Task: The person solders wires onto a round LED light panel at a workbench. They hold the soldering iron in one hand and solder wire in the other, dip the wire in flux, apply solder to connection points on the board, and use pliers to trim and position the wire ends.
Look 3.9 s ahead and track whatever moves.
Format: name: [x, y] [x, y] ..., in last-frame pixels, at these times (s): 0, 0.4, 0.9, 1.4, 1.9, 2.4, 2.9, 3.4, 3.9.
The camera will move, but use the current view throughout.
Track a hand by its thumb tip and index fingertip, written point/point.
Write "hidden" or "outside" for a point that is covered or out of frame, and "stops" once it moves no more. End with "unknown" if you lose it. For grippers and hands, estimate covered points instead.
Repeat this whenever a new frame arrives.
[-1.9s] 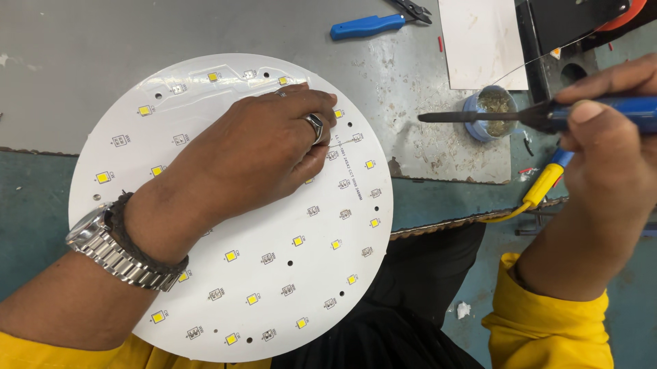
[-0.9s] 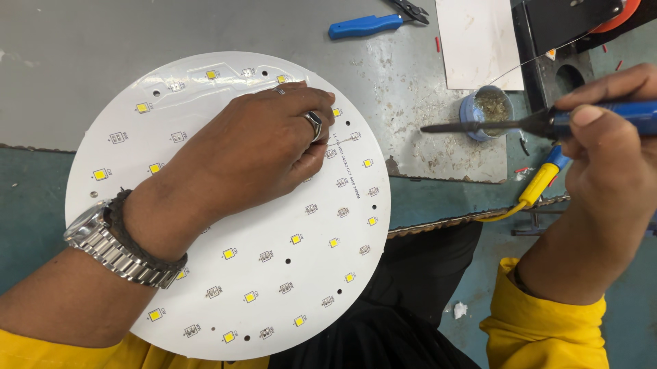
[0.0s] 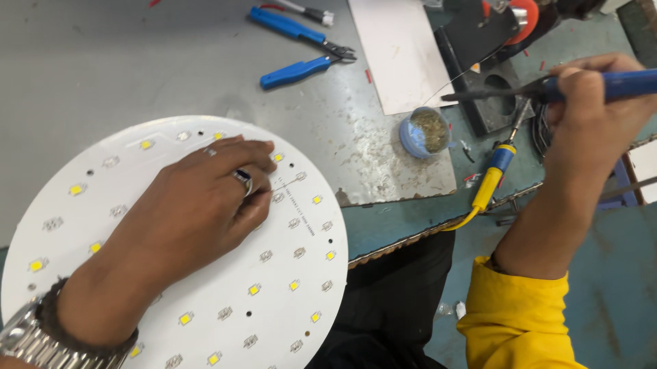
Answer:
blue soldering iron: [554, 89] [548, 105] [525, 101] [517, 102] [514, 105] [548, 109] [433, 154] stops
short thin bare wire: [285, 184] [281, 187] [281, 187] [283, 186] [283, 186] [292, 180] [301, 173] stops
left hand: [263, 197]/[257, 191] [259, 199]/[252, 194] [260, 197]/[251, 195] [261, 196]/[254, 193] [262, 196]/[252, 194] [269, 192]/[264, 183] [282, 180]/[273, 178] stops
right hand: [579, 74]/[577, 77] [570, 93]/[570, 95] [544, 86]/[539, 94] [536, 94]/[525, 93] [533, 96]/[525, 91] [571, 103]/[556, 105] [432, 152]/[436, 141] stops

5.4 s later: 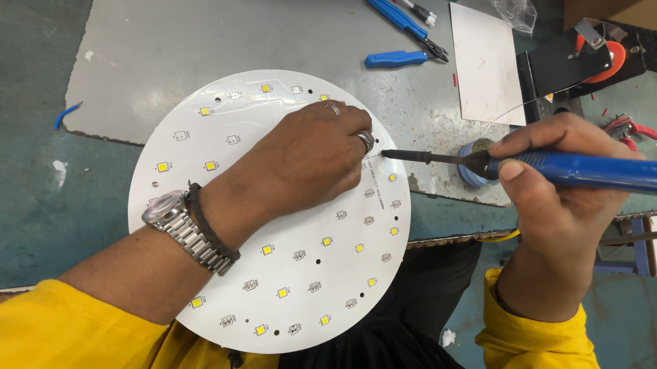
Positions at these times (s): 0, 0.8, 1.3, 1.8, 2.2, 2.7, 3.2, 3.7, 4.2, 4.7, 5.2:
blue soldering iron: [499, 167] [498, 175] [497, 177] [488, 190] [507, 182] [488, 182] [488, 177] [524, 186] [468, 274] [442, 264] [471, 268]
left hand: [350, 159]/[344, 161] [350, 160]/[342, 161] [351, 160]/[343, 162] [352, 158]/[346, 160] [352, 160]/[342, 160] [352, 160]/[346, 160] [353, 161]/[347, 159] [351, 161]/[342, 155] [345, 160]/[334, 153] stops
right hand: [507, 165]/[510, 153] [500, 179]/[509, 164] [501, 180]/[509, 167] [483, 188]/[492, 173] [507, 177]/[516, 167] [496, 181]/[500, 173] [503, 180]/[500, 171] [536, 189]/[533, 178] [453, 281]/[474, 263] [417, 263]/[431, 258] [455, 272]/[481, 252]

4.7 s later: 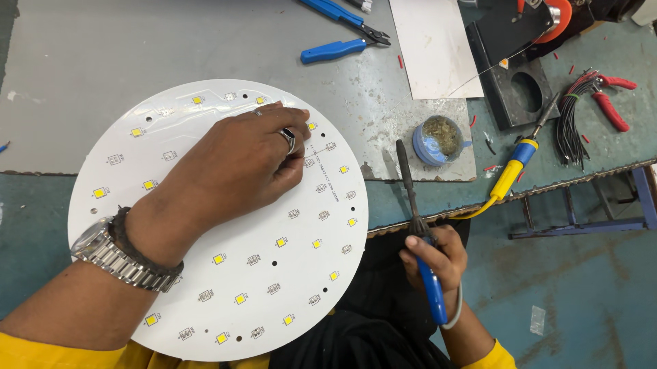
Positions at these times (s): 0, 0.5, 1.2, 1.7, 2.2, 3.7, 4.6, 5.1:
blue soldering iron: [424, 246] [451, 245] [476, 123] [475, 121] [478, 123] [460, 154] [458, 149] [454, 151]
short thin bare wire: [317, 153] [323, 150] [338, 146] [340, 148] [340, 148] hidden hidden hidden
left hand: [298, 159]/[295, 149] [304, 155]/[296, 148] [320, 154]/[315, 148] [323, 154]/[315, 150] [323, 156]/[312, 154] [319, 154]/[313, 154] [318, 158]/[313, 154] [317, 153]/[309, 159]
right hand: [401, 248]/[412, 241] [436, 251]/[460, 228] [488, 105]/[516, 104] [479, 98]/[498, 106] [490, 104]/[503, 105] [467, 147]/[480, 142] [463, 138]/[477, 137] [457, 140]/[472, 141]

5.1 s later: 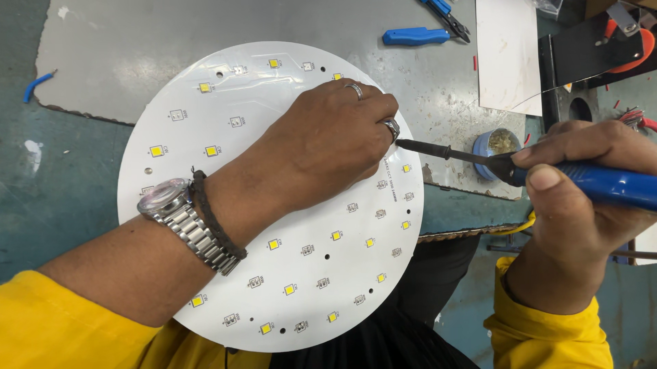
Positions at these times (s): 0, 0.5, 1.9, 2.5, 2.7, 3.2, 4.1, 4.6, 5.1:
blue soldering iron: [524, 174] [521, 171] [527, 172] [536, 178] [530, 179] [527, 184] [539, 179] [533, 171] [532, 186]
left hand: [368, 145]/[359, 150] [366, 148]/[361, 148] [359, 144]/[350, 146] [358, 152]/[344, 148] [356, 150]/[345, 149] [356, 151]/[352, 143] [357, 153]/[348, 147] [355, 151]/[347, 146] [360, 149]/[355, 141]
right hand: [535, 165]/[542, 167] [532, 163]/[539, 165] [517, 165]/[514, 155] [515, 172]/[523, 177] [510, 175]/[516, 176] [503, 182]/[503, 177] [519, 172]/[526, 167] [506, 168]/[507, 159] [500, 176]/[506, 174]

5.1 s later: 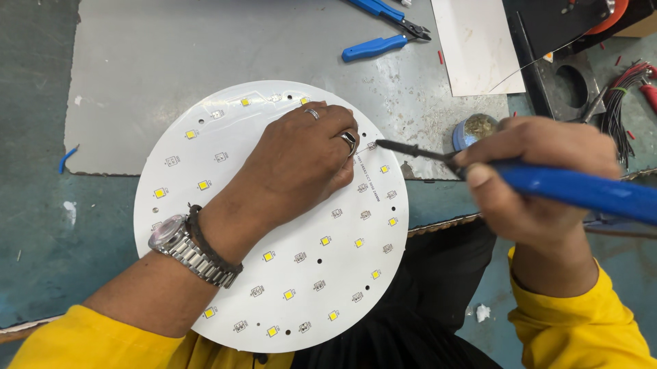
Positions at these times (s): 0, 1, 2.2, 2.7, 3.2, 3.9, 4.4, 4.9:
blue soldering iron: [474, 169] outside outside stops
blue-handled cutting pliers: [388, 28] [388, 28] [379, 39] outside [423, 117] [408, 124] [483, 30] [402, 7]
left hand: [346, 157]/[341, 151] [337, 162]/[331, 157] [337, 158]/[337, 147] [346, 154]/[339, 150] [349, 155]/[344, 154] [349, 151]/[349, 148] [342, 154]/[339, 151] [327, 155]/[322, 150]
right hand: [467, 162]/[478, 158] outside [351, 82]/outside outside [511, 80]/[491, 65] [495, 87]/[467, 79] outside [387, 14]/outside

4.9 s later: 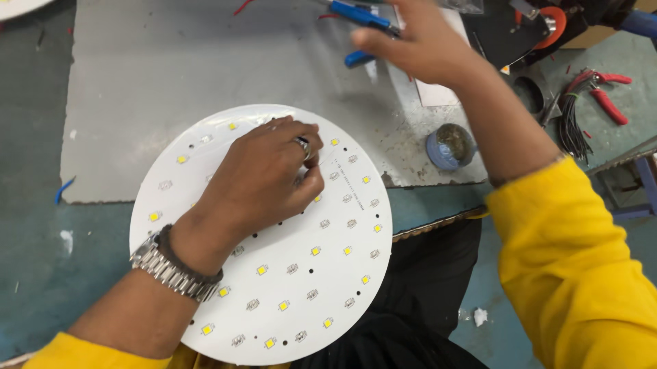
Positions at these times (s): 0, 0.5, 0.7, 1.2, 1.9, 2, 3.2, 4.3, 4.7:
blue soldering iron: [631, 21] [631, 21] outside [596, 79] [476, 164] [474, 164] [555, 192] [575, 215] [554, 213]
short thin bare wire: hidden hidden hidden hidden [329, 156] [329, 155] [325, 154] [311, 147] [308, 148]
left hand: [312, 169]/[308, 165] [299, 167]/[289, 167] [293, 169]/[282, 169] [302, 167]/[295, 175] [308, 162]/[298, 168] [308, 162]/[299, 168] [308, 161]/[296, 165] [293, 155]/[290, 153] [290, 158]/[287, 155]
right hand: [359, 40]/outside [645, 53]/[628, 65] [636, 14]/[637, 23] unknown

